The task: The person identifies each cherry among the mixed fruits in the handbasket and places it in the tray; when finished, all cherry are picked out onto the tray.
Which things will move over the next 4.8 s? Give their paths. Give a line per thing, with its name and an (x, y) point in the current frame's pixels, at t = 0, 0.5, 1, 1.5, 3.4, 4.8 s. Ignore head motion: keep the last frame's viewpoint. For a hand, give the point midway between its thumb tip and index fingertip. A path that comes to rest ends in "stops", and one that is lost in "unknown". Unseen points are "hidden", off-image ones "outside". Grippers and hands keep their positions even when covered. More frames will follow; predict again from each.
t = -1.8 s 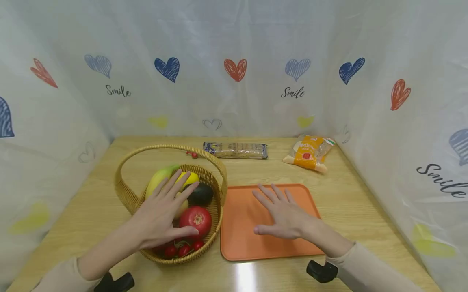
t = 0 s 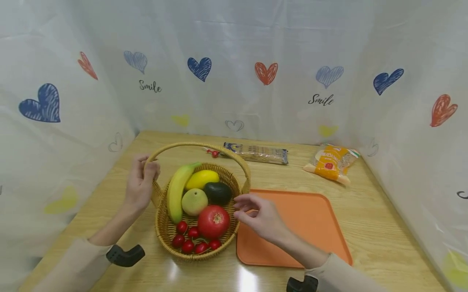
red cherry: (178, 241) (178, 241) (178, 241) (178, 241) (181, 243) (237, 216)
right hand: (231, 209) (208, 214) (194, 213) (189, 214) (176, 248) (228, 221)

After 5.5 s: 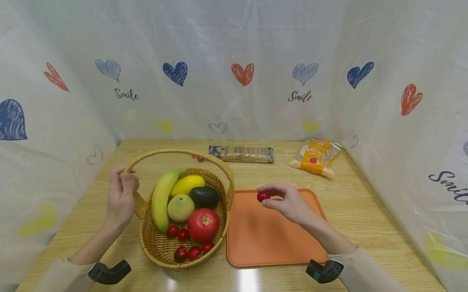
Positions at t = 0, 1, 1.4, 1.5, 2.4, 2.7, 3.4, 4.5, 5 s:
red cherry: (263, 196) (243, 203) (240, 208) (240, 209) (241, 212) stops
right hand: (256, 199) (237, 206) (234, 212) (234, 213) (244, 198) (250, 197) (195, 230) (152, 257) (169, 260)

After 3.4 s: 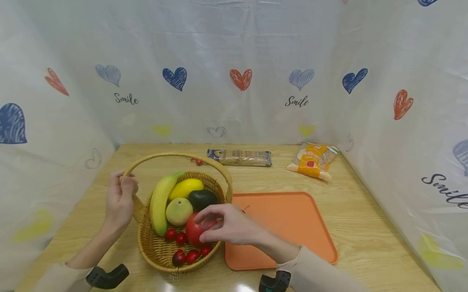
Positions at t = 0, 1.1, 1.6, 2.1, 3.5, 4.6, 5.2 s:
dark red cherry: (178, 258) hidden hidden hidden (234, 213) (264, 201) (262, 208)
right hand: (194, 233) (151, 260) (167, 264) (168, 262) (226, 213) (257, 200) (254, 211)

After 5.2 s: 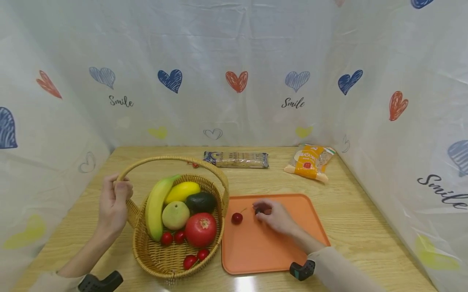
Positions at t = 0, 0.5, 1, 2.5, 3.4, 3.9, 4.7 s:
red cherry: (167, 238) (167, 238) (167, 238) (167, 238) (167, 238) (167, 238) (163, 249)
right hand: (251, 213) (251, 215) (255, 201) (185, 230) (165, 240) (160, 248) (155, 255)

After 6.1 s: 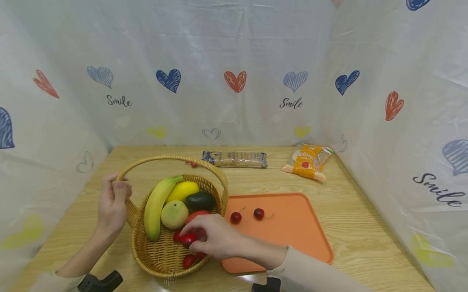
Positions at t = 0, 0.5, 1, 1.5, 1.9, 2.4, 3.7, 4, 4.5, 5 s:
red cherry: (188, 240) (228, 216) (261, 200) (279, 197) (283, 203) (283, 207) (281, 210) stops
right hand: (182, 245) (222, 220) (256, 203) (275, 200) (280, 205) (279, 208) (272, 203) (259, 208) (231, 220) (195, 235)

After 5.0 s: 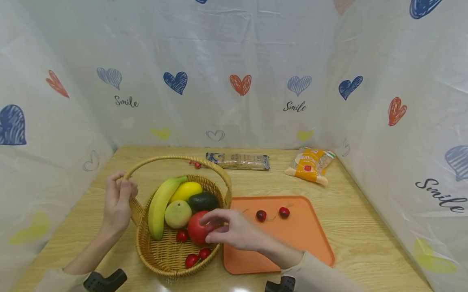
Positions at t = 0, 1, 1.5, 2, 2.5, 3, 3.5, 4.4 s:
red cherry: (192, 260) (192, 260) hidden hidden hidden (173, 259) (173, 247) (227, 223)
right hand: (199, 234) (172, 248) (168, 262) unknown

